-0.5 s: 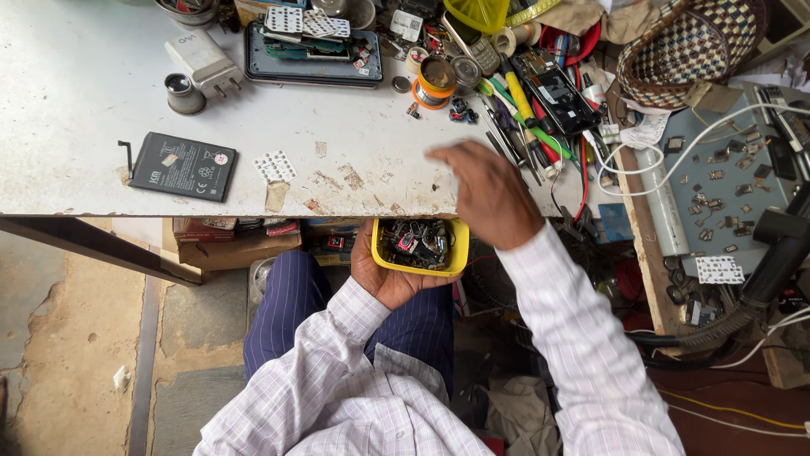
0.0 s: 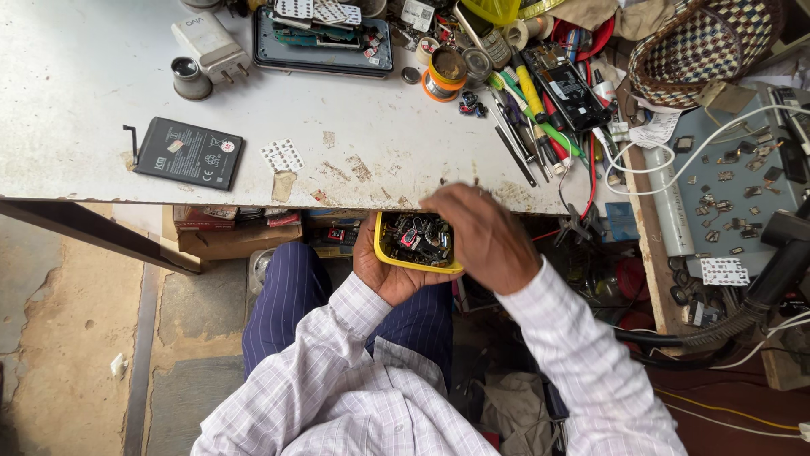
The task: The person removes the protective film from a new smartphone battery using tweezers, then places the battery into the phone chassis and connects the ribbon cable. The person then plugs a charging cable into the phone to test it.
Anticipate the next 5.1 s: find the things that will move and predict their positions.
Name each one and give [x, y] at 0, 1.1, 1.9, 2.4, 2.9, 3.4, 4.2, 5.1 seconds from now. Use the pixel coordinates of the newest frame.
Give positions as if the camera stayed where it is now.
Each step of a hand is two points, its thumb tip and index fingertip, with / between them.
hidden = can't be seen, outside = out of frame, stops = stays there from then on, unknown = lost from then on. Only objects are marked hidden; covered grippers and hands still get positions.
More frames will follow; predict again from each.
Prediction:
yellow plastic container of small parts: [418, 241] [429, 241] [428, 242] [360, 280] [363, 147] [361, 141] [368, 160] [362, 153]
translucent yellow lid: [489, 9] [489, 9] [489, 9] [489, 9] [489, 9] outside [369, 120] [354, 135]
bunch of small phone components: [471, 105] [465, 143] hidden hidden hidden hidden hidden hidden
left hand: [373, 174]/[454, 173] [376, 169]/[465, 165] [378, 182]/[464, 185] [296, 249]/[350, 238] [280, 236]/[346, 220] [334, 281]/[335, 249] [357, 179]/[304, 83] [339, 159]/[343, 81]
right hand: [434, 203]/[412, 188] [481, 131]/[436, 96] [488, 226]/[451, 195] [370, 355]/[353, 245] [347, 206]/[371, 40] outside [417, 97]/[398, 98] [342, 221]/[326, 90]

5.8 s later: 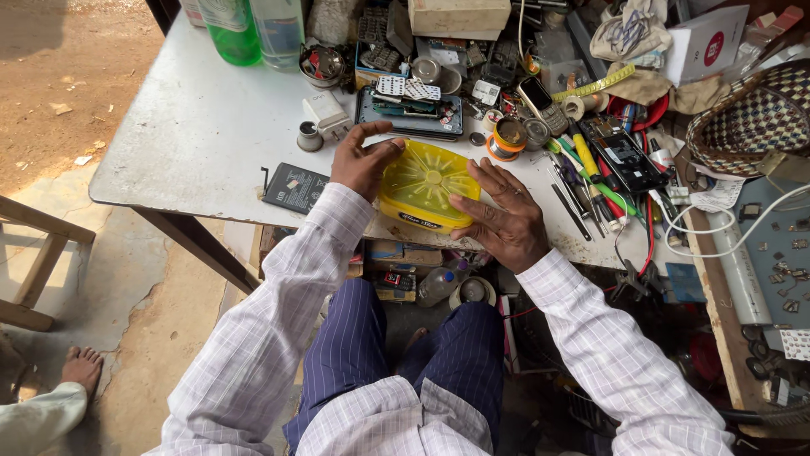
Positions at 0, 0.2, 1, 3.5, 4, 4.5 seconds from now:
left hand: [430, 107]/[413, 85] [424, 109]/[406, 90] [271, 260]/[259, 245] unknown
right hand: [400, 222]/[388, 155] [408, 221]/[398, 162] [251, 222]/[237, 130] unknown

